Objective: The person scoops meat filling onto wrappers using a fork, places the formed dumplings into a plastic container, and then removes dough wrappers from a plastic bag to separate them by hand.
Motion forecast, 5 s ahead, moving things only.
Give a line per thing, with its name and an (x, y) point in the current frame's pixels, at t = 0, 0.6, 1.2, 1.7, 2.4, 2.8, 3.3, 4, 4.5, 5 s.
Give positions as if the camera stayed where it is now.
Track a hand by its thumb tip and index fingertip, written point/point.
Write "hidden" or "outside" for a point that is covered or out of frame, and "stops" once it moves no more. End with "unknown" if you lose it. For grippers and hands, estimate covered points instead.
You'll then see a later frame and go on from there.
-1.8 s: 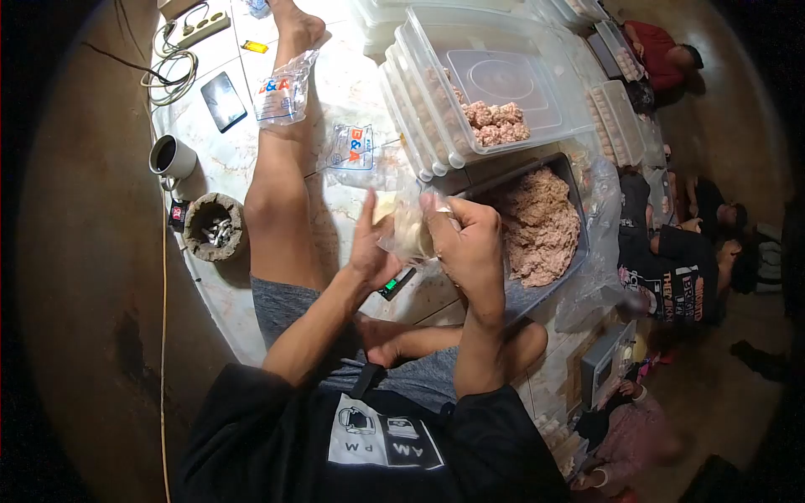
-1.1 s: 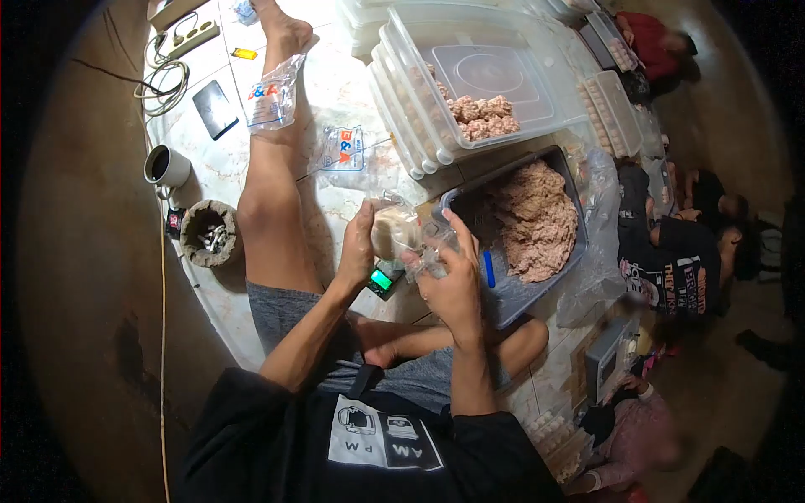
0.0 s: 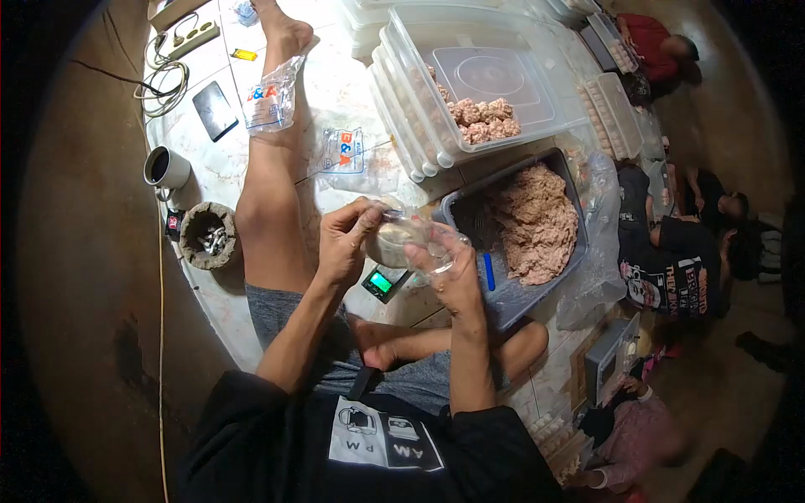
stack of round dough wrappers: (401, 239) (479, 224) (378, 221) (366, 232) (373, 247) (385, 247) (396, 243) (413, 242) (407, 240) (406, 242)
clear printed plastic wrapper bag: (415, 240) (349, 173) (335, 141) stops
left hand: (373, 213)/(385, 212) (306, 168)/(316, 163) (332, 194)/(390, 197) (329, 199)/(361, 222) (331, 196)/(371, 228) (348, 197)/(379, 232) (403, 223)/(403, 226) (400, 221)/(411, 222) stops
right hand: (403, 252)/(416, 224) (492, 241)/(491, 222) (374, 250)/(410, 223) (360, 262)/(388, 224) (372, 272)/(400, 226) (371, 277)/(396, 227) (397, 259)/(412, 227) (414, 250)/(433, 218) (426, 250)/(431, 221) (411, 255)/(430, 222)

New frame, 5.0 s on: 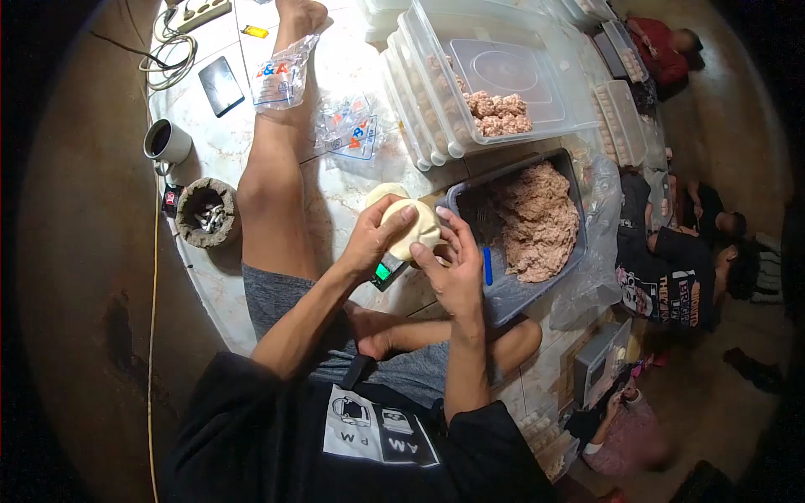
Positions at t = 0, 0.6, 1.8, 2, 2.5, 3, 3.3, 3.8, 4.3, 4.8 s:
stack of round dough wrappers: (411, 230) (387, 210) (392, 218) stops
loose torn dough wrapper: hidden hidden (394, 262) (427, 251) (420, 262) hidden hidden hidden (425, 262) (427, 262)
left hand: (407, 207)/(417, 208) (369, 180)/(396, 191) (396, 203)/(400, 196) (388, 196)/(398, 190) (390, 203)/(405, 182) (363, 187)/(403, 179) (359, 188)/(405, 180) (357, 189)/(406, 179) (365, 192)/(403, 178) (382, 206)/(404, 183)
right hand: (417, 244)/(437, 211) (391, 238)/(394, 229) (410, 262)/(410, 247) (445, 244)/(449, 248) (420, 229)/(429, 219) (404, 249)/(402, 234) (407, 252)/(404, 237) (413, 252)/(412, 244) (428, 228)/(435, 223) (432, 227)/(442, 222)

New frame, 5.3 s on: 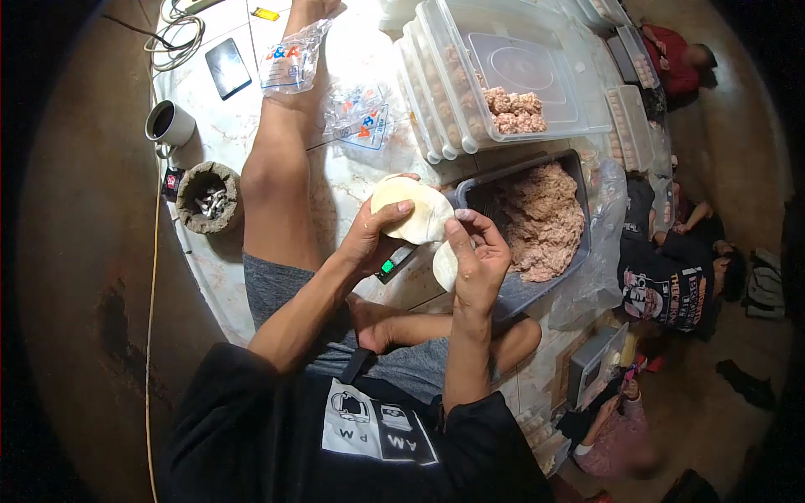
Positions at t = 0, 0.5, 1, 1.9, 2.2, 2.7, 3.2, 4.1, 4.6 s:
stack of round dough wrappers: (407, 209) (408, 209) (410, 213) (409, 215) (402, 211) (384, 194) (400, 214) (403, 214) (407, 217)
loose torn dough wrapper: (447, 264) (444, 262) (443, 262) (444, 258) (450, 243) (326, 109) stops
left hand: (408, 203)/(419, 178) (407, 204)/(419, 178) (417, 210)/(419, 181) (408, 209)/(422, 183) (414, 208)/(417, 184) (380, 184)/(397, 173) (402, 215)/(423, 182) (417, 219)/(413, 161) (411, 213)/(417, 164)
right hand: (450, 223)/(458, 212) (447, 220)/(459, 208) (431, 220)/(439, 221) (435, 222)/(445, 214) (431, 210)/(443, 197) (408, 135)/(436, 118) (408, 219)/(430, 189) (414, 234)/(428, 201) (416, 229)/(426, 200)

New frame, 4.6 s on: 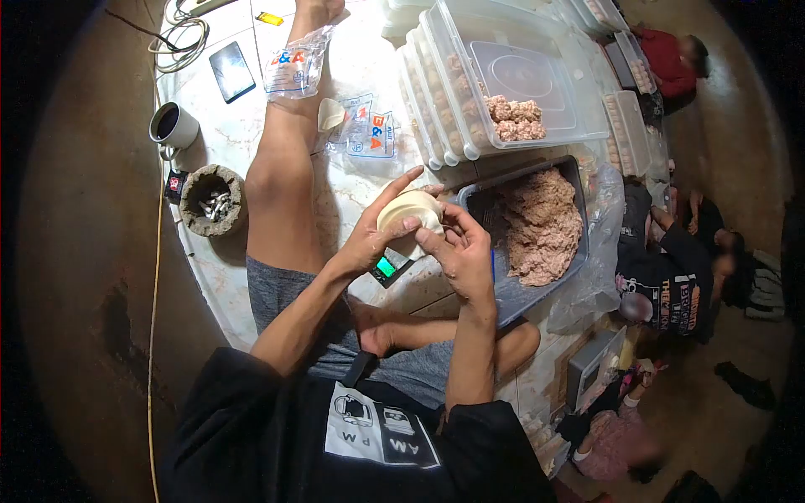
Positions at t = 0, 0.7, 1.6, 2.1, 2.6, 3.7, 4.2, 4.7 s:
stack of round dough wrappers: (410, 221) (387, 213) (491, 228) (412, 218) (425, 227) (409, 232) (409, 232) (395, 236)
left hand: (415, 218)/(420, 170) (356, 182)/(396, 183) (349, 161)/(398, 169) (360, 164)/(422, 184) (362, 165)/(427, 179) (374, 181)/(421, 198) (391, 189)/(398, 216) (388, 188)/(392, 211)
right hand: (419, 233)/(429, 205) (384, 242)/(406, 199) (529, 239)/(500, 203) (423, 219)/(417, 200) (438, 225)/(427, 203) (415, 247)/(431, 219) (427, 234)/(435, 217) (408, 260)/(433, 205)

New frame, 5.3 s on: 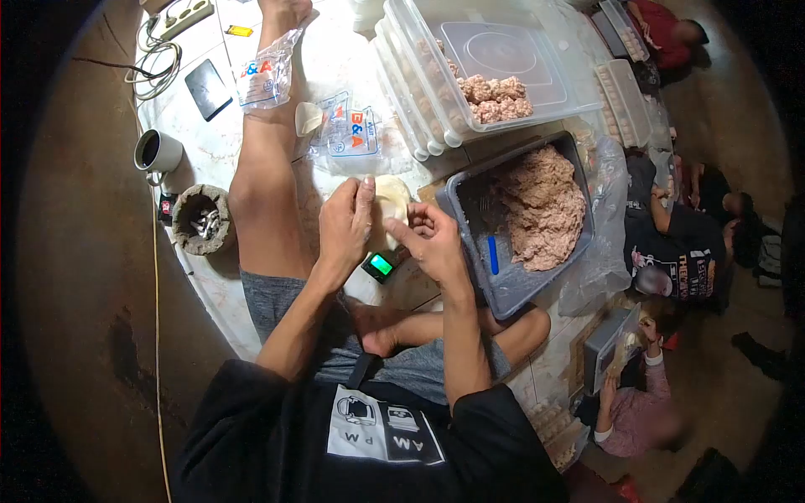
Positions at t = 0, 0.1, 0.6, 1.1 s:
stack of round dough wrappers: (385, 220) (391, 208) (385, 197) (391, 199)
left hand: (369, 182)/(365, 203) (376, 175)/(373, 188) (352, 160)/(372, 172) (351, 157)/(366, 159)
right hand: (390, 223)/(401, 215) (396, 208)/(405, 203) (427, 173)/(409, 175) (425, 177)/(403, 180)

